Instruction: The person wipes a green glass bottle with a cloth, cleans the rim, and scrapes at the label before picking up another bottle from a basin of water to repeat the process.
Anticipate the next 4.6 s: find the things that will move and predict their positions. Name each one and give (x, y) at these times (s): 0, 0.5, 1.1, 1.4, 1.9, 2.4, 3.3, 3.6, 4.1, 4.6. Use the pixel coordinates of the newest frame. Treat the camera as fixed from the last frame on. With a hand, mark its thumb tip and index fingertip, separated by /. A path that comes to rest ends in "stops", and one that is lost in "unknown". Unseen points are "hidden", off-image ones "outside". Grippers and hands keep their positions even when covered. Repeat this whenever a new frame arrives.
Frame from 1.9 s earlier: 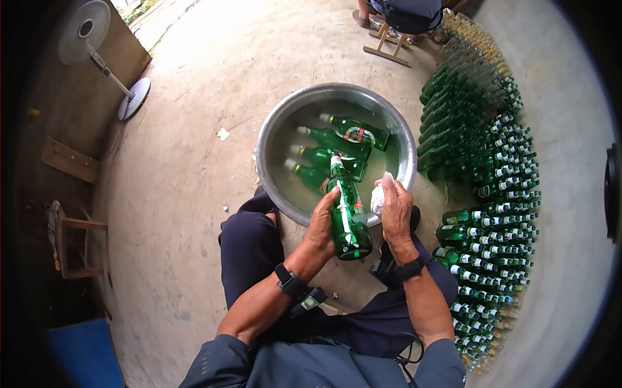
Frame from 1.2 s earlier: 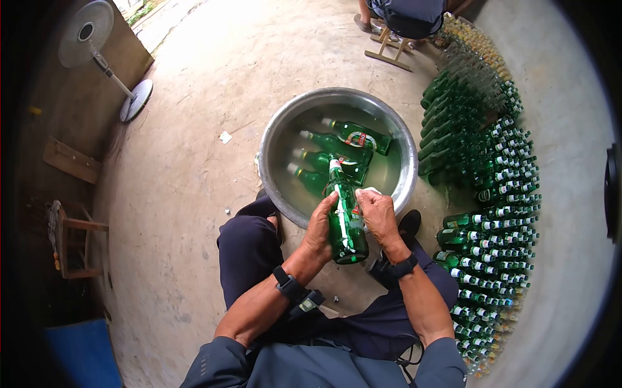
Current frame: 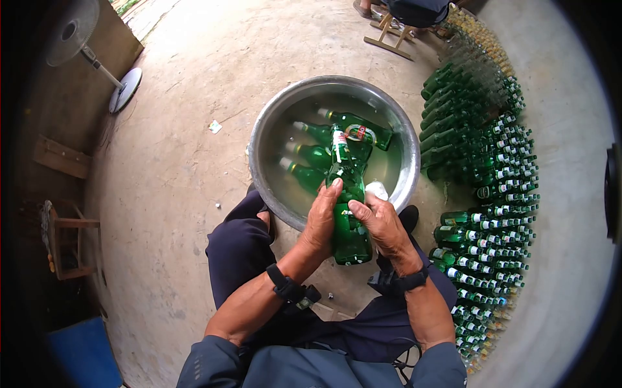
right hand: (351, 199)/(344, 198) (342, 219)/(348, 189) (361, 192)/(356, 196) (374, 194)/(376, 186) (361, 217)/(363, 212) (357, 215)/(359, 212) (361, 222)/(359, 219) (359, 221)/(358, 213) (355, 213)/(359, 193) (356, 221)/(360, 209)

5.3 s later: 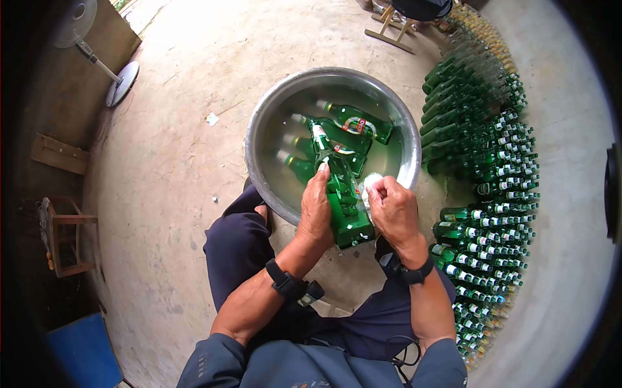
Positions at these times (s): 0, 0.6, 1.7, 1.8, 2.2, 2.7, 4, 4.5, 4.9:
white cloth: (372, 187) (372, 184) (361, 195) (361, 198) (355, 194) (343, 205) (355, 190) (354, 197) (353, 197)
left hand: (322, 162)/(341, 168) (312, 166)/(330, 170) (320, 168)/(335, 172) (321, 168)/(336, 171) (328, 173)/(344, 175) (322, 168)/(337, 171) (347, 187)/(347, 180) (337, 176)/(348, 181) (345, 175)/(350, 182)
right hand: (371, 186)/(378, 190) (359, 207)/(359, 196) (362, 183)/(360, 189) (361, 188)/(358, 189) (344, 194)/(354, 191) (339, 210)/(348, 200) (346, 191)/(354, 185) (347, 198)/(352, 195) (346, 198)/(352, 195)

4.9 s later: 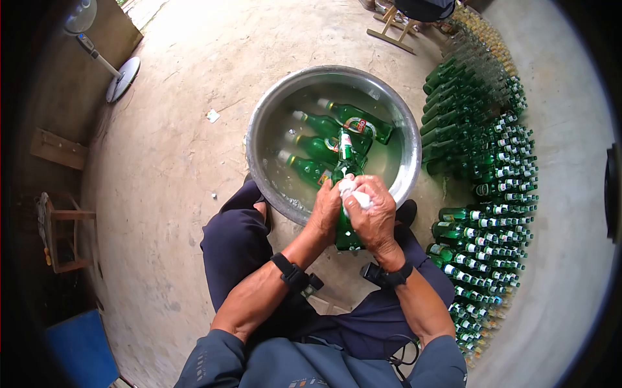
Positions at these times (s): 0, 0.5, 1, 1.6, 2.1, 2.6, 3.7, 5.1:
green glass beer bottle: (347, 199) (350, 199) (356, 209) (354, 208) (345, 188) (367, 177) (371, 155) (400, 215)
white cloth: (355, 194) (361, 197) (372, 192) (386, 204) (386, 219) (410, 197) (420, 173) (420, 173)
left hand: (346, 173)/(351, 180) (351, 186)/(353, 176) (349, 184)/(362, 185) (349, 182)/(360, 186) (336, 159)/(357, 163) (354, 138)/(379, 146) (359, 132)/(382, 141) (398, 206)/(403, 215)
right hand: (347, 196)/(353, 193) (352, 199)/(359, 194) (363, 182)/(368, 180) (371, 196)/(375, 185) (365, 211)/(369, 203) (392, 185)/(392, 179) (381, 199)/(374, 176) (420, 174)/(414, 166)

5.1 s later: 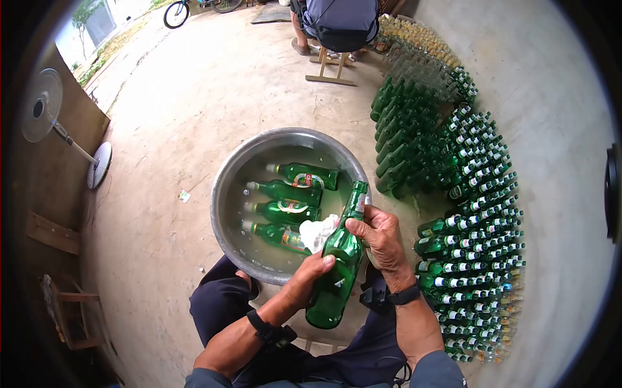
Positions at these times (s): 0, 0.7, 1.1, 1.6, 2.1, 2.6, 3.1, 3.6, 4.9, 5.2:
left hand: (331, 255)/(348, 257) (320, 247)/(346, 252) (325, 249)/(348, 254) (334, 251)/(348, 252) (326, 248)/(350, 257) (324, 248)/(354, 263) (322, 252)/(355, 269) (329, 256)/(353, 267) (353, 280)/(336, 252) (348, 275)/(341, 255)
right hand: (346, 220)/(342, 212) (350, 220)/(345, 208) (348, 218)/(344, 208) (348, 216)/(352, 197) (346, 220)/(344, 217) (352, 218)/(348, 219) (356, 215)/(343, 212) (347, 217)/(347, 203) (333, 226)/(345, 210) (337, 221)/(356, 199)

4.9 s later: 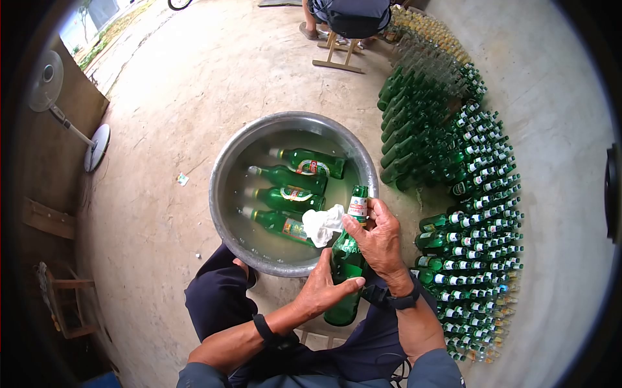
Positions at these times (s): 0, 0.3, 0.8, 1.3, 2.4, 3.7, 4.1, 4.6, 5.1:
right hand: (342, 219)/(356, 202) (348, 214)/(368, 192) (348, 215)/(369, 192) (351, 215)/(366, 195) (345, 219)/(361, 203) (364, 218)/(368, 219) (364, 220)/(365, 218) (361, 219)/(364, 216) (363, 222)/(362, 206)

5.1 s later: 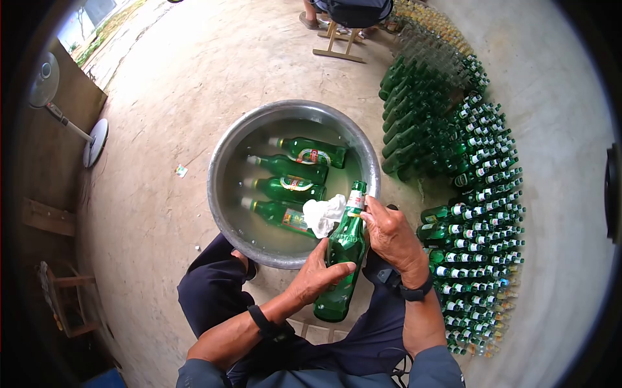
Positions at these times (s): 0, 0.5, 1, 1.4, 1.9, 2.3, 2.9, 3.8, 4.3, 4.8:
green glass beer bottle: (343, 255) (342, 255) (338, 253) (338, 256) (337, 259) (336, 259) (335, 257) (309, 287) (303, 293) (301, 293)
left hand: (353, 262)/(344, 242) (349, 259)/(347, 242) (338, 252)/(347, 243) (340, 254)/(349, 247) (336, 256)/(349, 253) (332, 255)/(350, 255) (339, 252)/(343, 246) (308, 278)/(314, 283) (301, 283)/(306, 289) (300, 282)/(306, 289)
right hand: (365, 213)/(365, 197) (361, 211)/(362, 195) (362, 215)/(362, 196) (361, 211)/(362, 202) (364, 202)/(365, 199) (365, 202)/(365, 198) (351, 209)/(352, 204) (311, 243)/(317, 242) (305, 247)/(310, 246) (305, 246)/(308, 244)

